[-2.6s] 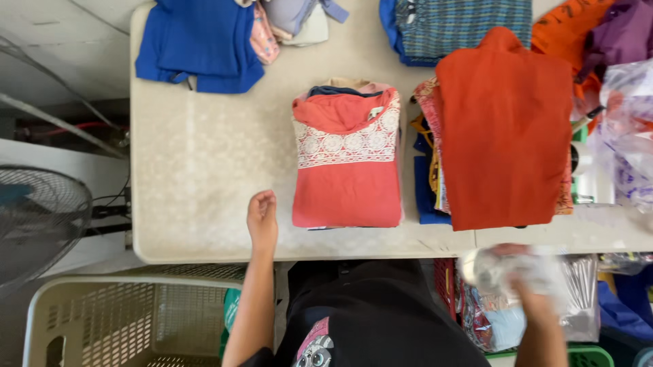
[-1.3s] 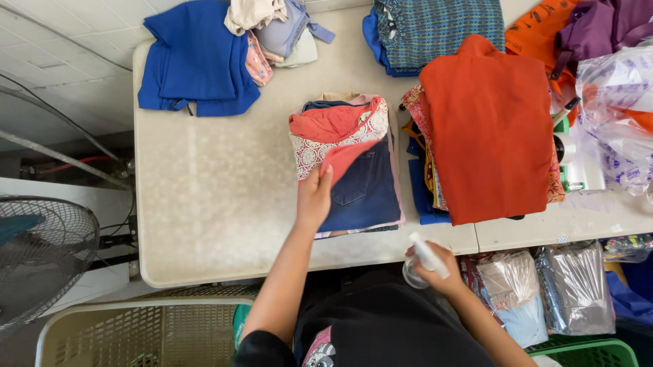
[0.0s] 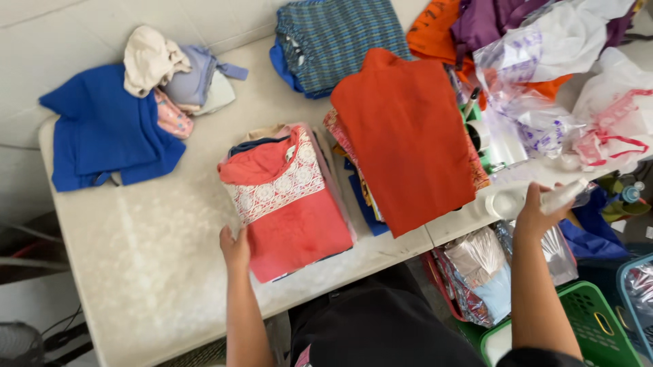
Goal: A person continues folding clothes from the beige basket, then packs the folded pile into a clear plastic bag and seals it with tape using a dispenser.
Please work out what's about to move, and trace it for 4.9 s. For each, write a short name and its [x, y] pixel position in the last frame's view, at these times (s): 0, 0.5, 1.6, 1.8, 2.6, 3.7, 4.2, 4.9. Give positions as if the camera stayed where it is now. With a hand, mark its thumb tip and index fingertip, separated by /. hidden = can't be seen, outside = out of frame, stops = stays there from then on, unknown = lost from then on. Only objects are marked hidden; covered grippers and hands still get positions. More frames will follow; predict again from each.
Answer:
clear spray bottle with white trigger: [529, 202] [540, 168] [540, 168] [540, 168] [540, 168] [540, 168] [541, 174] [372, 287]
folded teal plaid shirt bundled with blue garment: [337, 41] [337, 41] [339, 27] [329, 6] [248, 165] [274, 198] stops
left hand: [243, 229]/[226, 229] [239, 215]/[221, 220] [312, 51]/[301, 77] [281, 35]/[283, 51] [180, 136]/[182, 133] [206, 177]/[222, 175] [234, 233]/[256, 229] [227, 275]/[222, 264]
right hand: [539, 191]/[560, 190] [540, 187]/[597, 184] [376, 8]/[384, 16] outside [297, 238]/[312, 217] [456, 230]/[459, 230] [555, 165]/[585, 173] [368, 297]/[365, 290]

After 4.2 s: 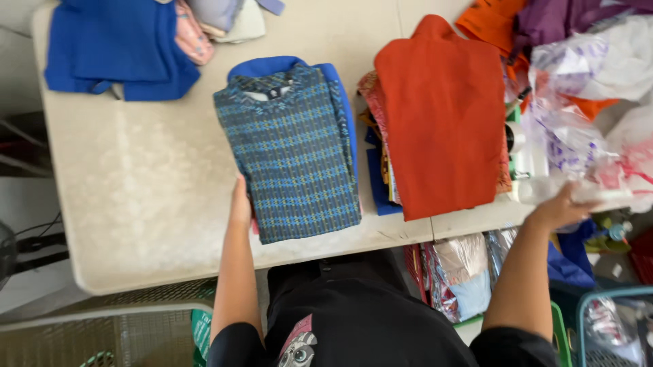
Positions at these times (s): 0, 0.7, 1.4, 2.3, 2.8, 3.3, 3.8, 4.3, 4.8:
clear spray bottle with white trigger: [561, 192] [372, 263] [395, 238] [371, 252] [516, 235] [540, 191] [535, 189] stops
folded teal plaid shirt bundled with blue garment: [293, 151] [293, 151] [284, 148] [273, 135] [286, 148] [286, 148] [287, 145] [285, 140] [296, 149]
left hand: [239, 179]/[260, 180] [225, 220]/[221, 207] [317, 226]/[326, 223] [275, 203]/[293, 190] [287, 201]/[293, 193] [227, 137]/[221, 131] [213, 99]/[210, 97] [213, 79]/[221, 86] [209, 72]/[204, 74]
right hand: [579, 185]/[606, 200] [364, 273]/[362, 264] [399, 231]/[400, 209] [362, 257]/[363, 251] [537, 230]/[570, 248] [539, 193]/[582, 211] [346, 98]/[362, 71] [293, 86]/[323, 52] [320, 67]/[328, 58]

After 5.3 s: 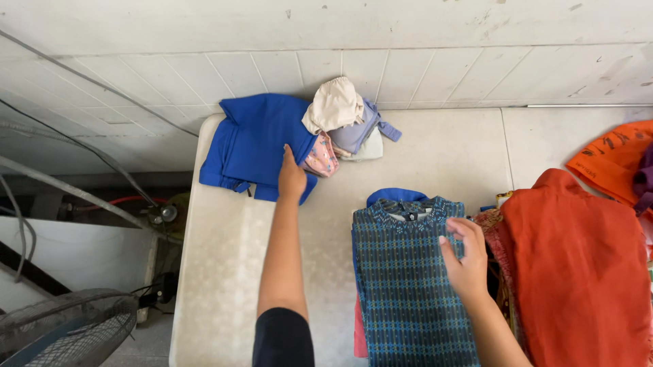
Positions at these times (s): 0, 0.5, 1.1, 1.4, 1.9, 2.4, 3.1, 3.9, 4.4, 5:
folded royal blue trousers: [257, 146] [246, 221] [257, 269] [275, 287] [317, 248] [416, 286] [416, 287] [416, 287] [416, 287] [424, 302]
left hand: [298, 173]/[286, 152] [248, 268]/[261, 252] [245, 322]/[223, 334] [263, 339]/[280, 330] [279, 314]/[294, 289] [385, 336]/[362, 308] [366, 344]/[355, 327] [366, 342]/[355, 323] [372, 346]/[356, 322] [504, 364]/[487, 311]
right hand: [442, 243]/[449, 228] [325, 317]/[318, 318] [300, 275]/[311, 249] [281, 296]/[282, 260] [367, 356]/[356, 272] [483, 337]/[497, 309] outside outside outside outside

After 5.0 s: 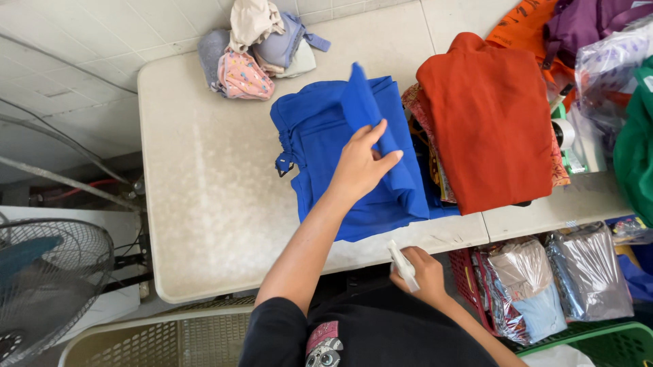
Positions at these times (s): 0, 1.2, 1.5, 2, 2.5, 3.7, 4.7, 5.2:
clear spray bottle with white trigger: [403, 267] [436, 227] [435, 218] [409, 220] [446, 243] [410, 269] [405, 218] [393, 192]
folded royal blue trousers: [350, 158] [353, 161] [354, 158] [318, 167] [311, 172] [332, 167] [332, 166] [313, 184]
left hand: [397, 160]/[383, 127] [312, 194]/[311, 193] [318, 197]/[316, 195] [278, 202]/[279, 196] [282, 226]/[287, 225] [356, 289]/[361, 279] [270, 129]/[276, 130] [236, 211]/[253, 200]
right hand: [396, 274]/[399, 263] [429, 224]/[445, 214] [426, 217]/[441, 207] [399, 224]/[404, 209] [432, 247]/[430, 241] [404, 281]/[400, 268] [395, 220]/[406, 209] [385, 197]/[393, 180]

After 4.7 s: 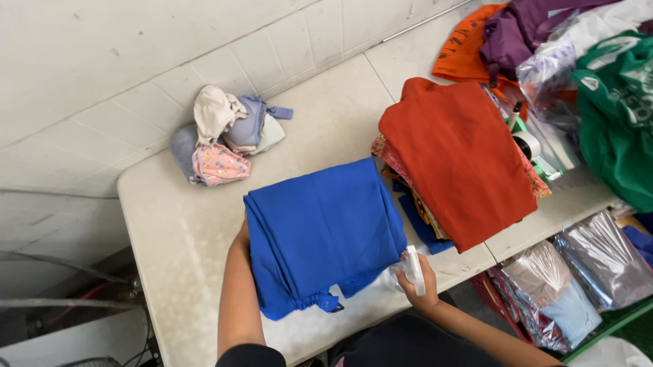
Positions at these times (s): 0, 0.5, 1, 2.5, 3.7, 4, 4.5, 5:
clear spray bottle with white trigger: [407, 272] [388, 250] [376, 285] [558, 193] hidden hidden hidden hidden
folded royal blue trousers: [322, 236] [309, 260] [307, 253] [322, 227] [343, 232] stops
cream underwear: [217, 111] [217, 111] [217, 111] [217, 111] [217, 111] [210, 119] [235, 162] [282, 191]
left hand: [255, 214]/[261, 211] [240, 308]/[255, 289] [242, 275]/[247, 270] [276, 198]/[278, 201] [257, 246]/[264, 243] [241, 221]/[247, 217] [218, 182]/[211, 169] [270, 188]/[271, 192]
right hand: [398, 276]/[406, 260] [381, 255]/[385, 236] [369, 290]/[369, 279] [405, 255]/[400, 254] [250, 93]/[255, 97] [215, 124]/[234, 110] [240, 164]/[244, 155] [290, 195]/[292, 167]

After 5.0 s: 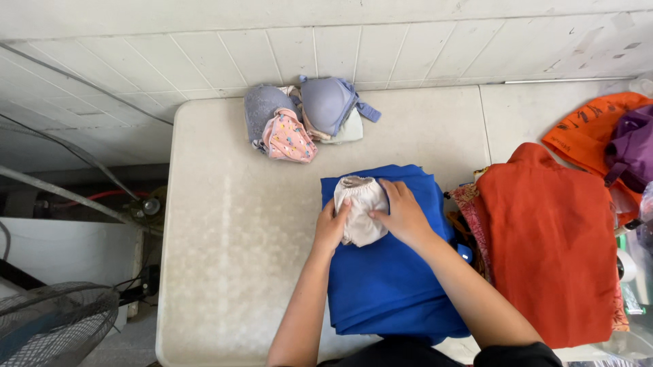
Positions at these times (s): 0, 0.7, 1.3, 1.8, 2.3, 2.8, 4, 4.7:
pink patterned underwear: [288, 137] [288, 137] [309, 176] [421, 166] [404, 216] [408, 211] stops
lavender lace bra: [264, 109] [264, 109] [264, 109] [264, 109] [264, 109] [270, 113] [260, 111] [384, 304]
left hand: [351, 203]/[344, 201] [340, 207]/[341, 209] [267, 246]/[280, 239] [323, 247]/[327, 239] [333, 226]/[334, 219] [255, 120]/[237, 127] [252, 111]/[247, 109] [332, 335]/[334, 257]
right hand: [371, 220]/[383, 190] [309, 154]/[314, 138] [303, 173]/[293, 161] [419, 167]/[419, 147] [391, 198]/[386, 188] [415, 193]/[418, 156] [413, 224]/[422, 195] [419, 340]/[417, 240]

